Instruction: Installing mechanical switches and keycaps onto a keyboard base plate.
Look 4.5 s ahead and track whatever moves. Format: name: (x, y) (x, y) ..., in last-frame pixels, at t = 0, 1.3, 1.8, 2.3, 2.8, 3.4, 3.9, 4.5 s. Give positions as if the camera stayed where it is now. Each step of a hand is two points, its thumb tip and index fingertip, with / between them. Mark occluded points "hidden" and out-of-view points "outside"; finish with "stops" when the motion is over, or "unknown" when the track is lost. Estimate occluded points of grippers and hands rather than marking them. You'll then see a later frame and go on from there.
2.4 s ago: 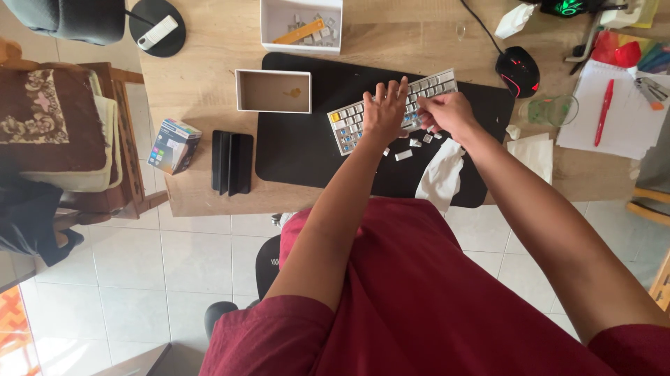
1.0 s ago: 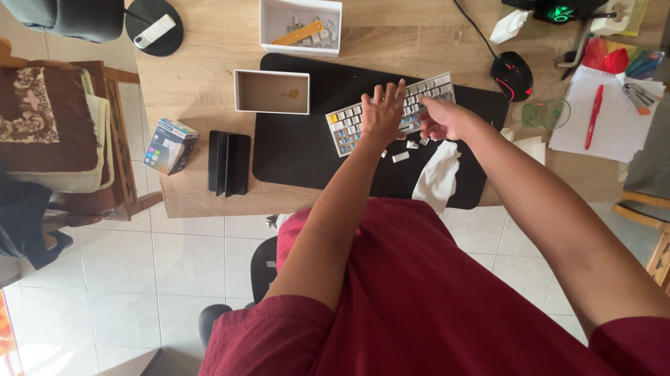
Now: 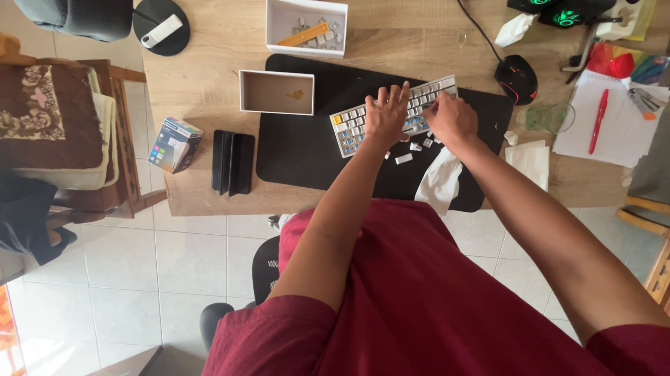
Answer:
small dark keycap puller: (431, 108) (427, 111) (427, 111) (426, 110) (427, 110) (420, 129) (421, 119) (419, 117)
left hand: (406, 141)/(405, 82) (406, 140)/(407, 81) (407, 141)/(408, 81) (407, 141)/(408, 80) (407, 141)/(408, 82) (412, 132)/(417, 82) (416, 127)/(415, 120) (413, 124)/(415, 113)
right hand: (426, 113)/(437, 110) (423, 107)/(429, 120) (424, 101)/(436, 113) (422, 102)/(424, 112) (428, 92)/(427, 110) (427, 121)/(426, 138) (426, 119)/(424, 134) (425, 116)/(429, 133)

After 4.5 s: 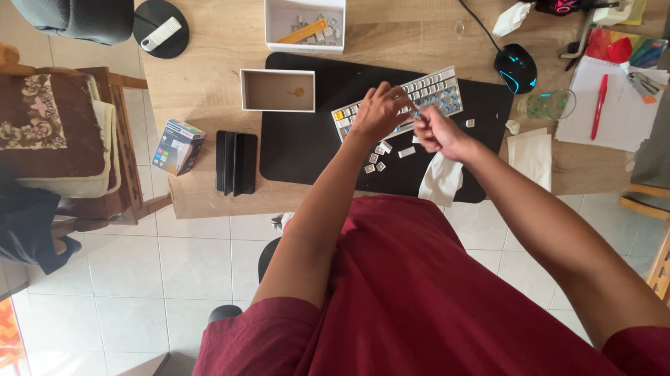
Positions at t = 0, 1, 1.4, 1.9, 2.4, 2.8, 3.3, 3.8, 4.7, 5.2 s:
left hand: (410, 118)/(412, 107) (392, 141)/(388, 78) (392, 141)/(401, 78) stops
right hand: (421, 110)/(426, 126) (418, 93)/(419, 113) (419, 99)/(418, 118) (424, 99)/(432, 114) (422, 99)/(430, 114) (419, 101)/(419, 118) (418, 102)/(421, 127) (423, 95)/(421, 121) (415, 100)/(421, 115) (415, 94)/(412, 109)

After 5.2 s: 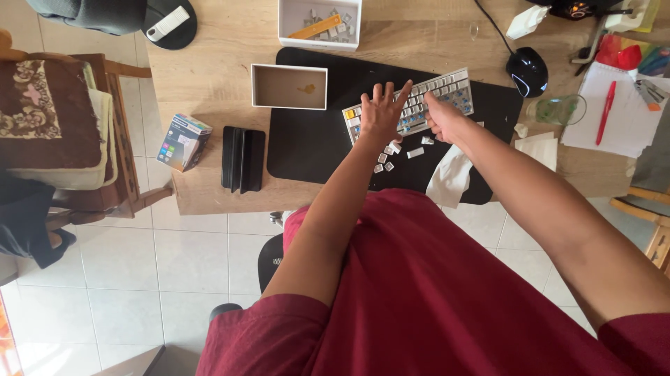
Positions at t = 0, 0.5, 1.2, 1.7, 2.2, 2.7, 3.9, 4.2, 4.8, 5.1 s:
small dark keycap puller: hidden hidden hidden hidden hidden (439, 110) (421, 109) (418, 110) hidden hidden
right hand: (425, 94)/(421, 109) (426, 96)/(420, 112) (428, 93)/(422, 108) (428, 97)/(425, 110) (429, 97)/(435, 114) (439, 101)/(448, 119) (420, 100)/(430, 117) (417, 96)/(423, 117) (418, 97)/(412, 111) (418, 95)/(420, 116)

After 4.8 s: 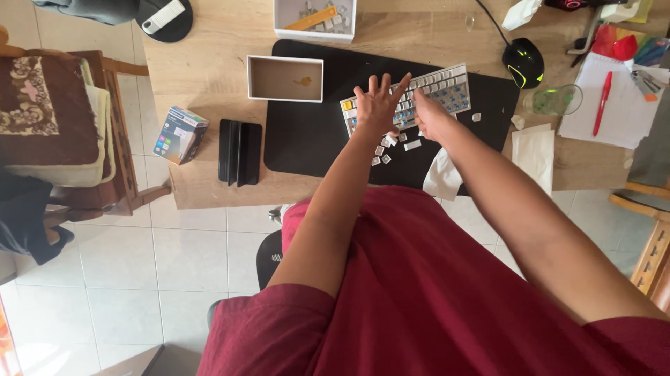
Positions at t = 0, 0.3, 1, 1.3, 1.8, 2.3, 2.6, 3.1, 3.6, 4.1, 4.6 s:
right hand: (415, 91)/(409, 106) (415, 90)/(418, 110) (416, 92)/(418, 110) (417, 91)/(413, 107) (419, 89)/(413, 109) (418, 91)/(417, 106) (417, 93)/(415, 108) (415, 92)/(415, 109) (417, 95)/(413, 110) (417, 97)/(427, 109) (413, 113)/(423, 98)

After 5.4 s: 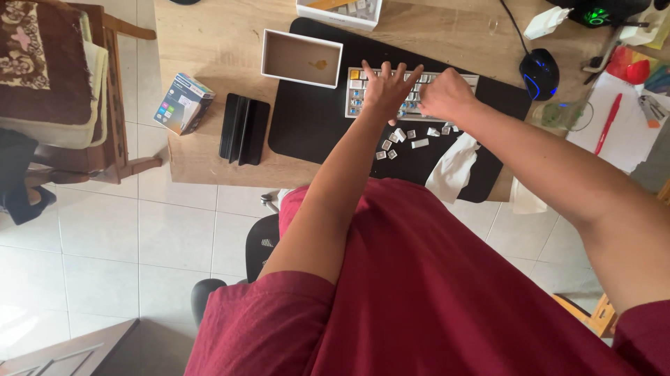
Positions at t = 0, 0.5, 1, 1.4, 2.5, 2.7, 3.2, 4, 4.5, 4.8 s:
small dark keycap puller: (421, 99) (417, 103) (415, 120) (436, 103) (443, 139) (440, 154) hidden hidden hidden hidden
small white keycap: hidden hidden hidden hidden hidden hidden hidden (419, 114) (444, 122) (455, 145)
left hand: (392, 125)/(420, 63) (391, 121)/(413, 61) (391, 120)/(414, 52) (397, 120)/(406, 57) stops
right hand: (422, 107)/(437, 96) (421, 103)/(442, 94) (414, 128)/(430, 122) (428, 103)/(434, 101) (438, 138)/(449, 135) (437, 155)/(454, 151) (433, 134)/(441, 129) (416, 112)/(424, 114) (444, 124)/(442, 123) (456, 148)/(459, 148)

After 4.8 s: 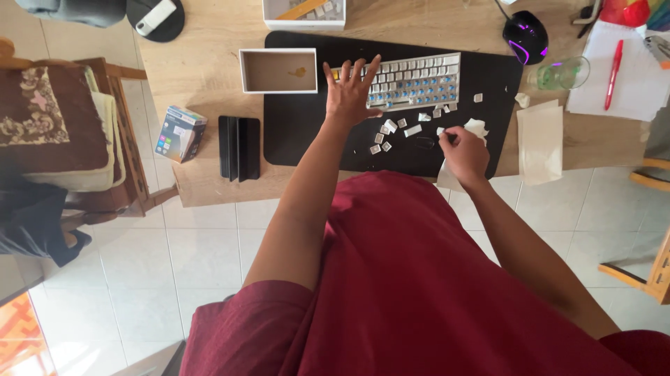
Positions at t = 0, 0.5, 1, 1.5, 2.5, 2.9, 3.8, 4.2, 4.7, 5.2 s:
right hand: (443, 135)/(446, 135) (421, 157)/(430, 132) (424, 155)/(428, 145) (398, 92)/(403, 75) (393, 85)/(392, 79) (398, 77)/(398, 72) (392, 98)/(390, 78) (389, 102)/(388, 84) (386, 104)/(393, 78) (390, 102)/(397, 85)

